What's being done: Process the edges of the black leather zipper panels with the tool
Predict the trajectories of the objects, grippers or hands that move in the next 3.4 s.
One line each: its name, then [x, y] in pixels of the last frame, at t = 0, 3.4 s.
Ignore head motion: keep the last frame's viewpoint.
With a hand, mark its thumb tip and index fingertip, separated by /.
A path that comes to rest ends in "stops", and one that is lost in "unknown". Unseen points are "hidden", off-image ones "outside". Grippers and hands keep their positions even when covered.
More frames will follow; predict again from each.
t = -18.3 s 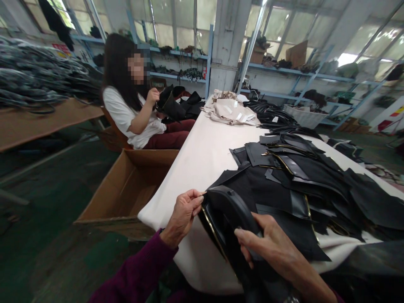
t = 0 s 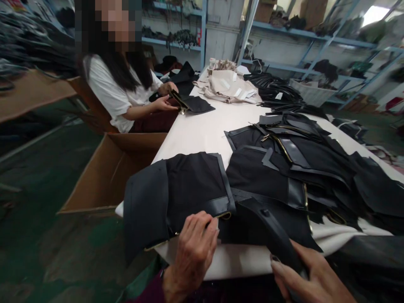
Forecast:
black handheld edge tool: [271, 231] [216, 203]
black leather zipper panel: [177, 195] [198, 211]
left hand: [214, 230]/[220, 222] [192, 177]/[194, 181]
right hand: [272, 258]/[283, 277] [211, 223]/[220, 240]

